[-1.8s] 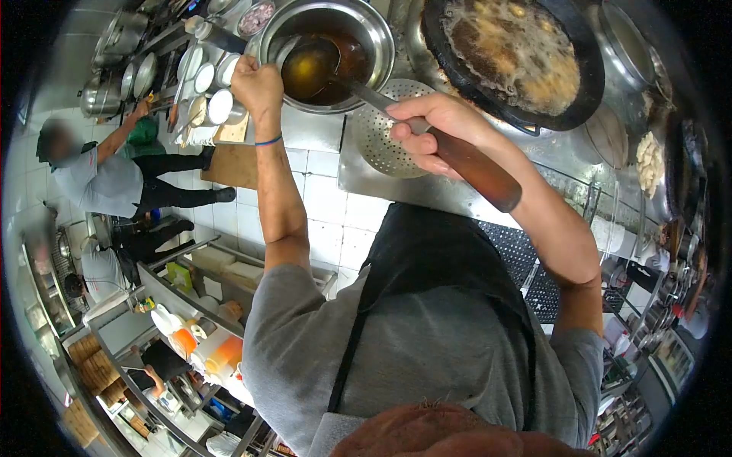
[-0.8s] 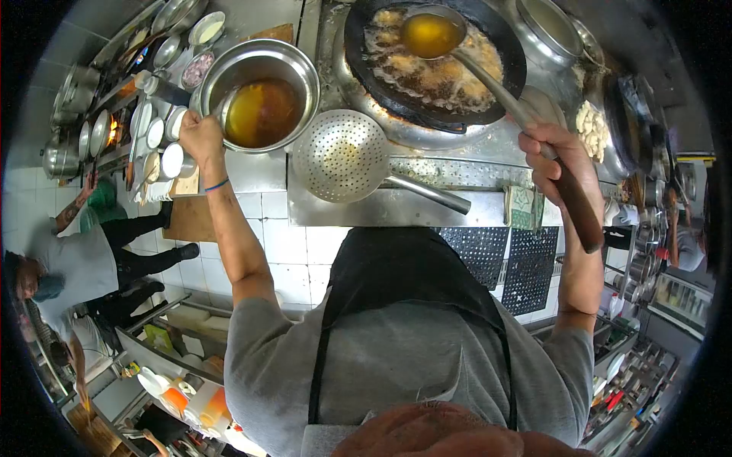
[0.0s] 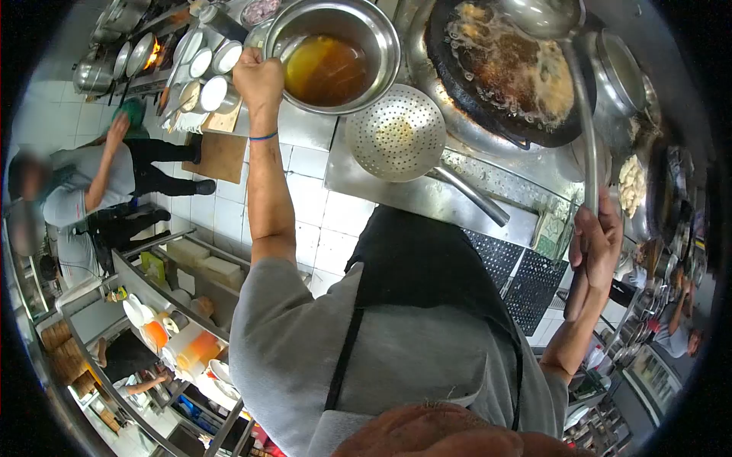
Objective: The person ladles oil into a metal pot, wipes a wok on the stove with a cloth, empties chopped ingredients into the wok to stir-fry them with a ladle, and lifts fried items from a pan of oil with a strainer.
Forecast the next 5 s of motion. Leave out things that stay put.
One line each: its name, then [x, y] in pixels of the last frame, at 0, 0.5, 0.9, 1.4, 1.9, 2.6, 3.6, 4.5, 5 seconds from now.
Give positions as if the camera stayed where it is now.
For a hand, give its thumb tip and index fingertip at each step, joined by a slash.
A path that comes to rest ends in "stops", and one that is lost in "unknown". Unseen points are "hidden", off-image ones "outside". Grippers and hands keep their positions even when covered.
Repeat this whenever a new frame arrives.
steel ladle with wooden handle: [588, 131] [418, 110] [395, 104] [391, 122] [451, 126] [590, 148] [508, 132] [392, 119] [388, 128]
right hand: [584, 211]/[588, 181] [443, 161]/[435, 129] [410, 142]/[406, 145] [394, 137]/[402, 150] [488, 150]/[477, 165] [605, 173]/[600, 171] [530, 209]/[529, 166] [403, 153]/[395, 148] [400, 151]/[407, 159]

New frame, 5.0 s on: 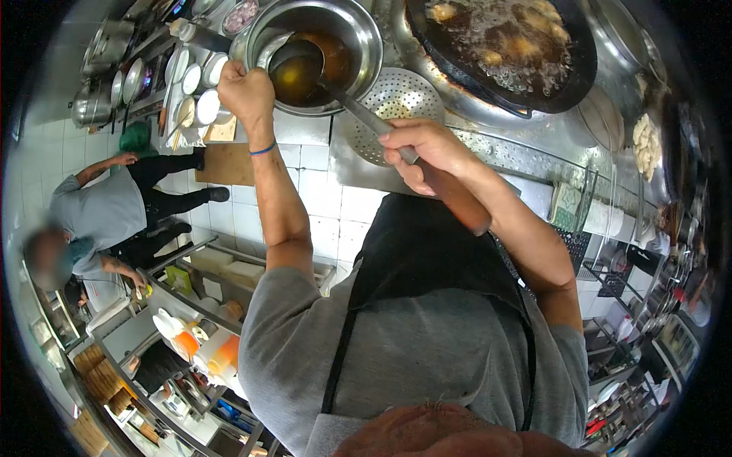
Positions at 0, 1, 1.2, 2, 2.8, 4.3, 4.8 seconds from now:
steel ladle with wooden handle: [368, 118] [603, 116] [608, 114] [484, 115] [405, 125] [544, 127] [392, 117]
left hand: [252, 71]/[247, 79] [246, 88]/[245, 92] [248, 85]/[243, 92] [251, 75]/[247, 83] [248, 79]/[245, 86] [256, 81]/[250, 82] [255, 82]/[247, 90]
right hand: [384, 139]/[393, 147] [628, 158]/[615, 146] [619, 149]/[613, 136] [517, 195]/[511, 148] [436, 167]/[424, 159] [563, 216]/[564, 165] [415, 162]/[405, 134]

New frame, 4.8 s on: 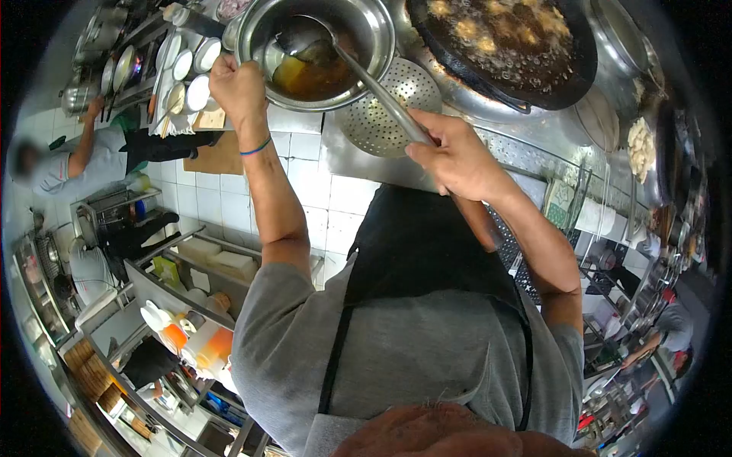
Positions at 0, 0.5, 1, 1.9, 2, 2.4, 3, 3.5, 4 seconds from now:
steel ladle with wooden handle: [391, 105] [382, 113] [492, 115] [610, 121] [597, 114] [435, 101] [401, 122] [552, 106] [582, 104]
right hand: [414, 152]/[403, 123] [411, 133]/[418, 147] [568, 174]/[515, 150] [598, 184]/[610, 154] [591, 198]/[600, 160] [470, 159]/[465, 114] [447, 151]/[434, 152] [597, 191]/[564, 143] [573, 169]/[585, 138]

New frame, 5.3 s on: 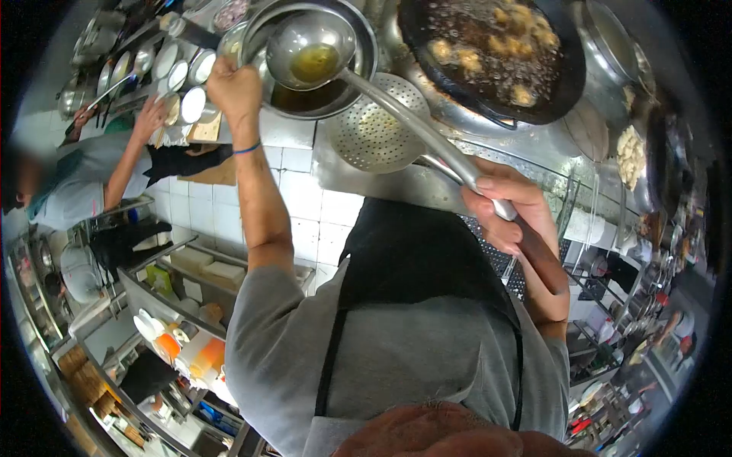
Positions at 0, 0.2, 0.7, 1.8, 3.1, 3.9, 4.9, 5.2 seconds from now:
steel oil pot: [307, 62] [293, 59] [256, 65] [610, 288] [617, 326] [590, 358] [585, 359] [587, 365]
steel ladle with wooden handle: [421, 128] [517, 128] [579, 125] [607, 249] [627, 273] hidden hidden hidden
left hand: [243, 67]/[236, 75] [232, 81]/[228, 84] [188, 87]/[188, 84] [641, 344]/[652, 307] [626, 306]/[627, 305] [598, 342]/[601, 342] [613, 336]/[611, 331] [590, 281]/[585, 275]
right hand: [488, 177]/[450, 162] [567, 198]/[532, 162] [562, 196]/[579, 167] [588, 266]/[599, 252] [601, 342]/[600, 338] [581, 365]/[578, 366] [574, 370]/[575, 373] [577, 376]/[577, 380]

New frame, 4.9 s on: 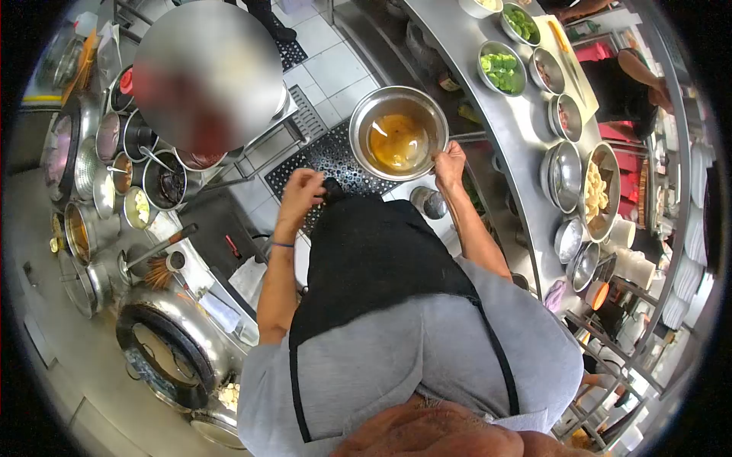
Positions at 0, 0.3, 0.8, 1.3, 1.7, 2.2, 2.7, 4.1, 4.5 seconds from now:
steel oil pot: [398, 134] [409, 128] [425, 121] [415, 108] [402, 76] [366, 24] outside outside outside
left hand: [319, 174]/[317, 176] [302, 228]/[305, 238] [316, 210]/[315, 215] [281, 178]/[300, 173] [513, 172]/[517, 129] outside outside outside outside
right hand: [436, 153]/[442, 151] [445, 151]/[455, 151] [457, 147]/[466, 145] [446, 127]/[455, 127] [436, 87]/[442, 86] [400, 28]/[404, 24] outside outside outside

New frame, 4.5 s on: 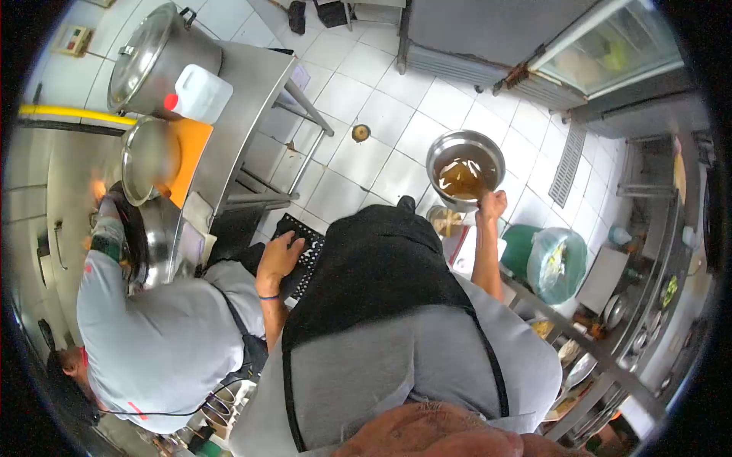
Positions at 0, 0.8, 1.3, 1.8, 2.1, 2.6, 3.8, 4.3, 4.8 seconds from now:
steel oil pot: [465, 169] [337, 20] [287, 23] [291, 41] [292, 43] [285, 40] [276, 49] [278, 47] [271, 39]
left hand: [301, 241]/[291, 233] [263, 65]/[257, 64] [265, 39]/[243, 44] [258, 45]/[240, 46] stops
right hand: [485, 190]/[492, 195] [360, 8]/[365, 6] [293, 13]/[289, 6] [270, 35]/[273, 34] [269, 38]/[273, 38] [262, 39]/[263, 41] [253, 51]/[258, 48] [253, 56]/[258, 56] [260, 43]/[265, 43]

